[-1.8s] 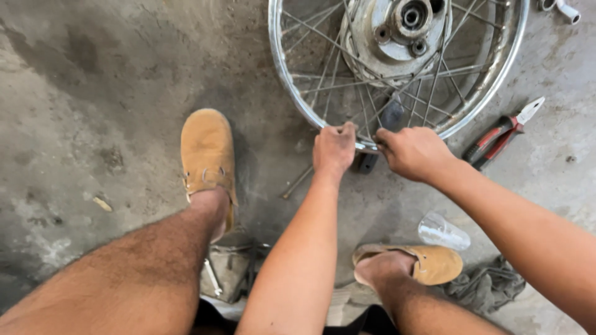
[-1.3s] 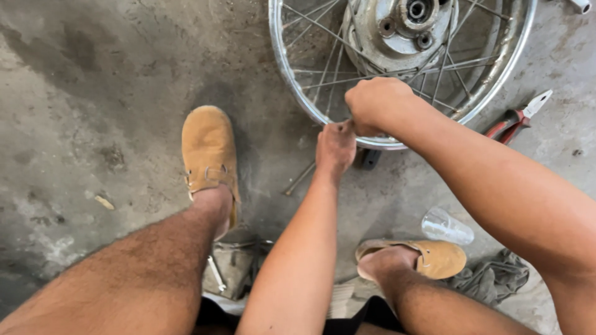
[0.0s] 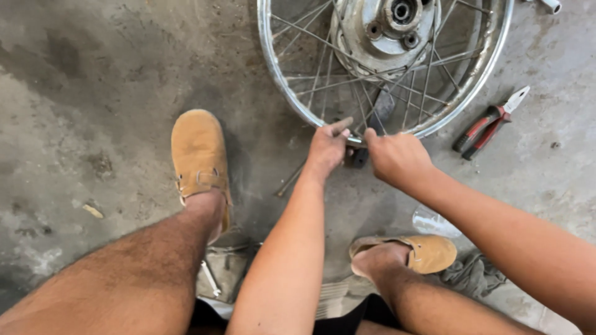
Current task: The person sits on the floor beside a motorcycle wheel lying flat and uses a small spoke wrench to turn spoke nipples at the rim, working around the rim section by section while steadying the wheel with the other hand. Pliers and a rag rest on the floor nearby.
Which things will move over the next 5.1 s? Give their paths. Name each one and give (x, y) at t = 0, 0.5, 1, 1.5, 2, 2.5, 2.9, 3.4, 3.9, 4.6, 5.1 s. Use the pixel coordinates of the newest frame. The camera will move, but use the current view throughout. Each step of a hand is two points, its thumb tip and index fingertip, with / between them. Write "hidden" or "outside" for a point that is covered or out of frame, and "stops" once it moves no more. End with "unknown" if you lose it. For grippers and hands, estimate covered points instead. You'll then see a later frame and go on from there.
small spoke wrench: hidden (373, 130) (370, 133) (368, 135) (365, 137) (375, 132) (359, 121) (338, 112) hidden hidden hidden
left hand: (345, 134)/(351, 124) (347, 131)/(350, 126) (352, 136)/(354, 134) (348, 137)/(351, 134) (346, 131)/(349, 125) (346, 130)/(349, 125) (347, 132)/(349, 127) (347, 132)/(351, 128) (342, 134)/(347, 133) (338, 136)/(341, 132) (343, 126)/(337, 130)
right hand: (379, 147)/(379, 142) (385, 137)/(392, 130) (349, 122)/(354, 116) (342, 117)/(346, 116) (378, 142)/(380, 140) (387, 139)/(395, 139) (371, 123)/(375, 117) (328, 103)/(342, 105) (348, 110)/(352, 112) (310, 106)/(318, 100) (309, 117)/(313, 101)

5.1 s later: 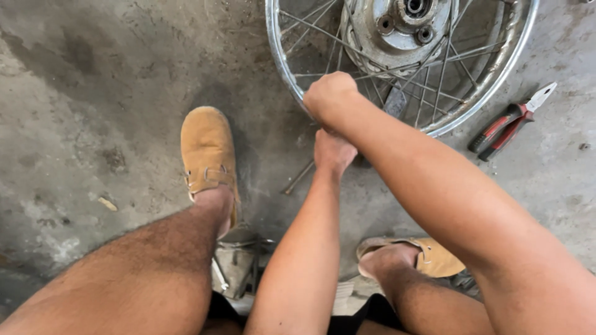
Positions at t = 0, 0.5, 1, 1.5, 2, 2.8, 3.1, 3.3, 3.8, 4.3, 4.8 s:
small spoke wrench: hidden (320, 115) (332, 116) (353, 118) (388, 148) (381, 136) (382, 138) (379, 133) (379, 135) stops
left hand: (354, 129)/(348, 133) (346, 132)/(343, 135) (347, 131)/(347, 136) (346, 138)/(352, 138) (355, 127)/(358, 124) (357, 128)/(360, 122) (357, 129)/(359, 124) (357, 129)/(358, 124) (360, 135)/(367, 140) (355, 134)/(364, 133) (354, 129)/(357, 121)
right hand: (321, 120)/(325, 104) (326, 121)/(329, 115) (327, 105)/(334, 104) (351, 125)/(361, 118) (387, 154)/(390, 148) (400, 137)/(409, 133) (397, 150)/(396, 139) (390, 142)/(397, 137) (346, 94)/(358, 91) (362, 121)/(370, 126) (401, 148)/(397, 142)

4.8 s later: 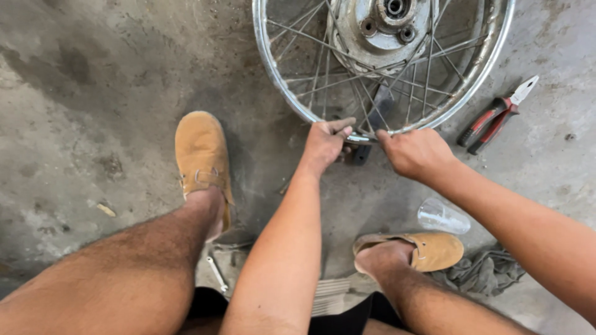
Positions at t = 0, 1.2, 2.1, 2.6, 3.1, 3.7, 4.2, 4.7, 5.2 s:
spoked motorcycle wheel: (384, 28) (384, 23) (382, 26) (381, 27) (379, 22) (377, 19) (373, 24) (372, 21) (368, 24)
small spoke wrench: (372, 138) hidden hidden (367, 138) (368, 134) (367, 129) (369, 131) (414, 121) (386, 130)
left hand: (348, 128)/(350, 121) (352, 129)/(354, 124) (350, 127)/(353, 124) (348, 127)/(350, 119) (348, 127)/(351, 120) (347, 123)/(352, 117) (346, 125)/(350, 121) (346, 124)/(350, 119) (316, 117)/(317, 113)
right hand: (393, 145)/(389, 140) (363, 114)/(368, 111) (348, 140)/(350, 145) (385, 148)/(376, 133) (386, 146)/(378, 139) (384, 140)/(383, 137) (387, 140)/(384, 133) (419, 132)/(423, 123) (390, 138)/(393, 132)

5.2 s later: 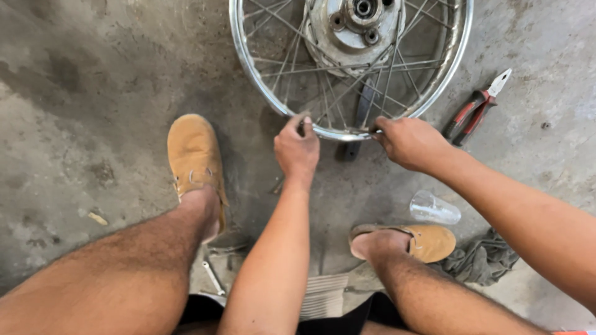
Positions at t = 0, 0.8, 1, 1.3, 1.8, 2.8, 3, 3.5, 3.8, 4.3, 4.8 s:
spoked motorcycle wheel: (352, 28) (355, 30) (358, 29) (354, 23) (359, 25) (363, 25) (367, 24) (365, 22) stops
small spoke wrench: (375, 130) (378, 118) (377, 129) (363, 132) (362, 156) (363, 155) (396, 135) (375, 147) (365, 149) (393, 140) (372, 151)
left hand: (307, 121)/(307, 117) (347, 134)/(352, 135) (349, 137)/(352, 145) (344, 136)/(349, 140) (346, 136)/(344, 145) (352, 144)/(358, 135) (355, 144)/(356, 135) (359, 136)/(361, 140) stops
right hand: (380, 138)/(383, 132) (391, 126)/(399, 117) (388, 131)/(394, 128) (379, 146)/(383, 144) (348, 154)/(366, 149) (358, 154)/(359, 153) (409, 130)/(399, 136) (369, 142)/(376, 146) (358, 145)/(361, 148) (400, 133)/(397, 141) (369, 149)/(376, 153)

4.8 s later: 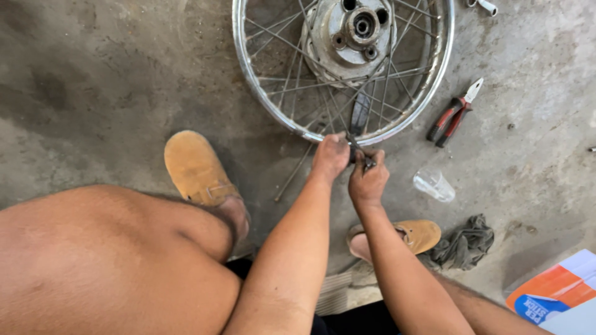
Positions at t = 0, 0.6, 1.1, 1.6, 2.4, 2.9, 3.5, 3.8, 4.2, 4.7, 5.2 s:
small spoke wrench: (361, 154) (372, 152) (372, 146) (344, 146) (370, 146) (384, 132) (380, 133) (358, 152) (378, 130) (381, 132) (376, 144)
right hand: (358, 152)/(365, 155) (366, 152)/(374, 147) (368, 139)/(372, 145) (340, 146)/(347, 144) (364, 142)/(368, 145) (390, 124)/(381, 132) (383, 126)/(376, 138) (348, 148)/(359, 152) (378, 121)/(374, 133) (387, 124)/(379, 136) (377, 138)/(374, 147)

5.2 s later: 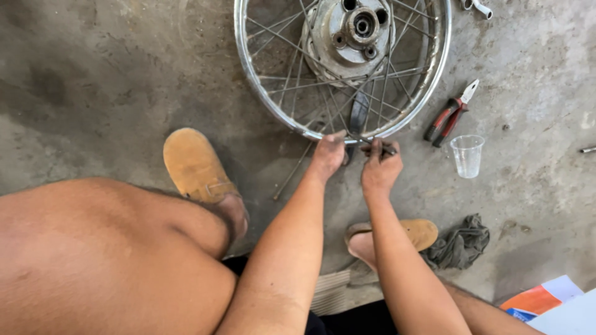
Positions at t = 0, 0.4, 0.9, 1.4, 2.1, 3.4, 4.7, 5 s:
small spoke wrench: (375, 144) (361, 145) (364, 130) (403, 99) (356, 142) (398, 111) (380, 133) (390, 123)
right hand: (376, 138)/(373, 147) (350, 143)/(360, 144) (352, 136)/(361, 135) (401, 90)/(398, 103) (351, 142)/(352, 136) (398, 104)/(394, 111) (366, 135)/(377, 136) (380, 124)/(384, 133)

